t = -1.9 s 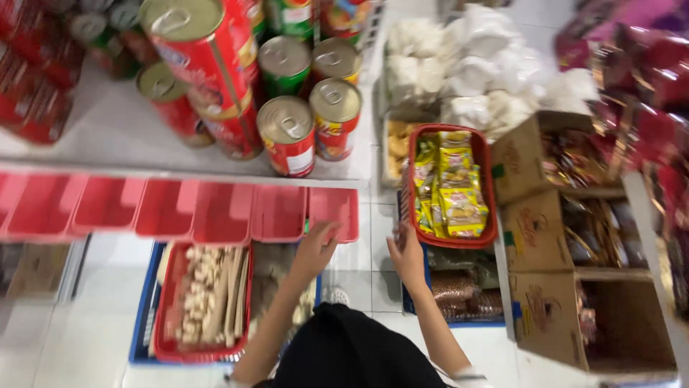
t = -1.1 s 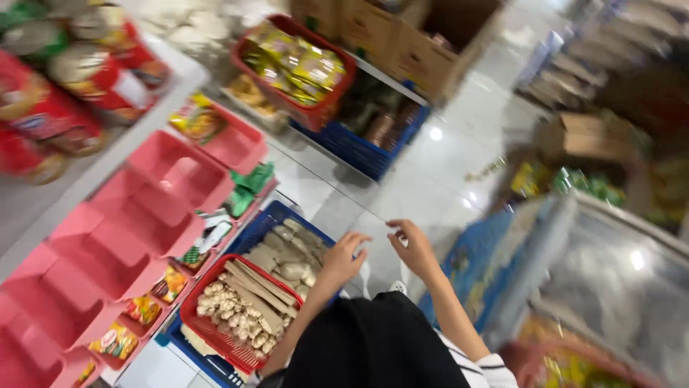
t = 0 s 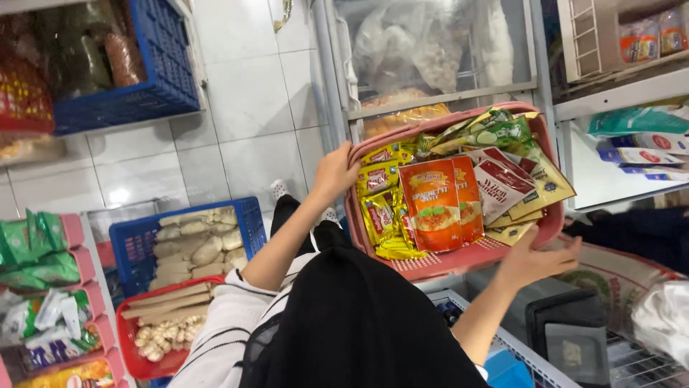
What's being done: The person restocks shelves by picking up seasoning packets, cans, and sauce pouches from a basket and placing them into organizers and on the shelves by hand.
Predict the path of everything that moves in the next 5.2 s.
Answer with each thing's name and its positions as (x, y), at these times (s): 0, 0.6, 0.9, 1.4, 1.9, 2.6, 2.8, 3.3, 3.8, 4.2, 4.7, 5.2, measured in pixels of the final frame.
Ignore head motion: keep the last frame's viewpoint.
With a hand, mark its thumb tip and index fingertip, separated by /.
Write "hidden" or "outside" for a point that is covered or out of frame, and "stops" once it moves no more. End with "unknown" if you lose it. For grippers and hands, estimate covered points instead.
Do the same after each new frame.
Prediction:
pink plastic basket of packets: (458, 192) (414, 96) (388, 57) (406, 33) (384, 33) (384, 33) (384, 33) (384, 33) (384, 33) hidden hidden hidden
orange spaghetti sauce pouch: (432, 205) (432, 205) (432, 205) (432, 205) (379, 51) (371, 40) (244, 108) (134, 194) (120, 205) (136, 190) (134, 182) (136, 323)
left hand: (359, 159)/(352, 152) (346, 20)/(343, 10) outside outside (351, 77)/(353, 71) (299, 111)/(302, 90) (190, 107)/(199, 92) (66, 214)/(61, 205) (52, 233)/(42, 227) (81, 216)/(73, 213) (142, 214)/(130, 212) (171, 356)/(151, 343)
right hand: (530, 228)/(565, 231) (471, 185)/(496, 184) (467, 117)/(490, 108) (497, 75)/(513, 64) (377, 65)/(402, 43) (382, 65)/(380, 51) (268, 107)/(260, 98) (121, 185)/(118, 184) (89, 197)/(78, 201) (92, 196)/(81, 196) (55, 192)/(21, 174) (187, 345)/(156, 383)

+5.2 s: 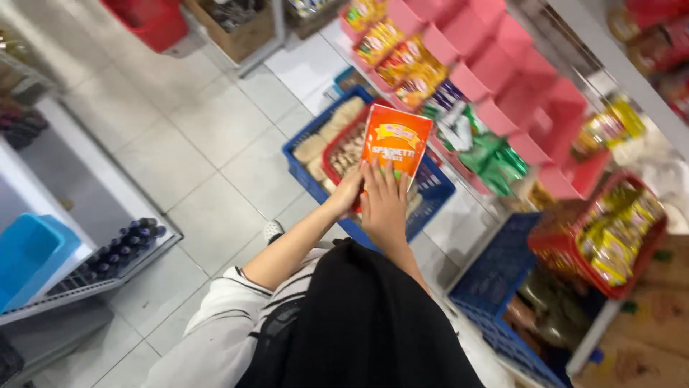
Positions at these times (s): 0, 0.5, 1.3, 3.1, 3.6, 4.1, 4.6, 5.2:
orange spaghetti sauce pouch: (393, 152) (273, 166) outside outside outside outside hidden hidden
left hand: (364, 164)/(380, 161) (253, 169)/(280, 164) (137, 49)/(132, 37) outside outside outside outside (123, 37)/(133, 47)
right hand: (362, 193)/(370, 163) (307, 132)/(318, 110) (155, 6)/(151, 1) unknown

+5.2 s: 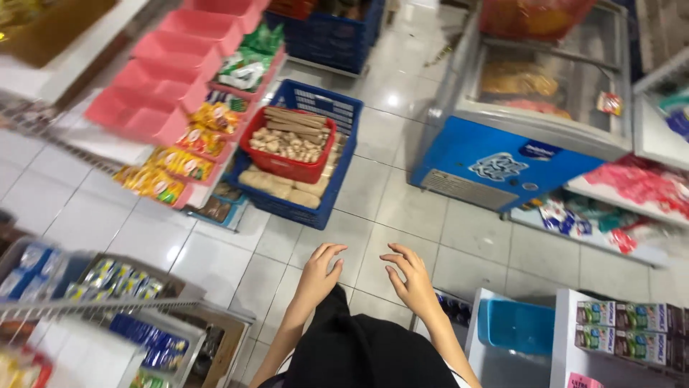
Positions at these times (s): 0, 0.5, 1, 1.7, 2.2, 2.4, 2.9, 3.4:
left hand: (341, 261)/(345, 246) (375, 179)/(381, 170) (399, 135)/(403, 128) (435, 60)/(437, 54) (451, 20)/(455, 14) (459, 11)/(464, 5) outside (511, 7)/(514, 6)
right hand: (387, 270)/(383, 258) (414, 185)/(412, 174) (428, 135)/(425, 126) (456, 58)/(452, 51) (477, 22)/(476, 13) (477, 8)/outside outside (542, 24)/(573, 20)

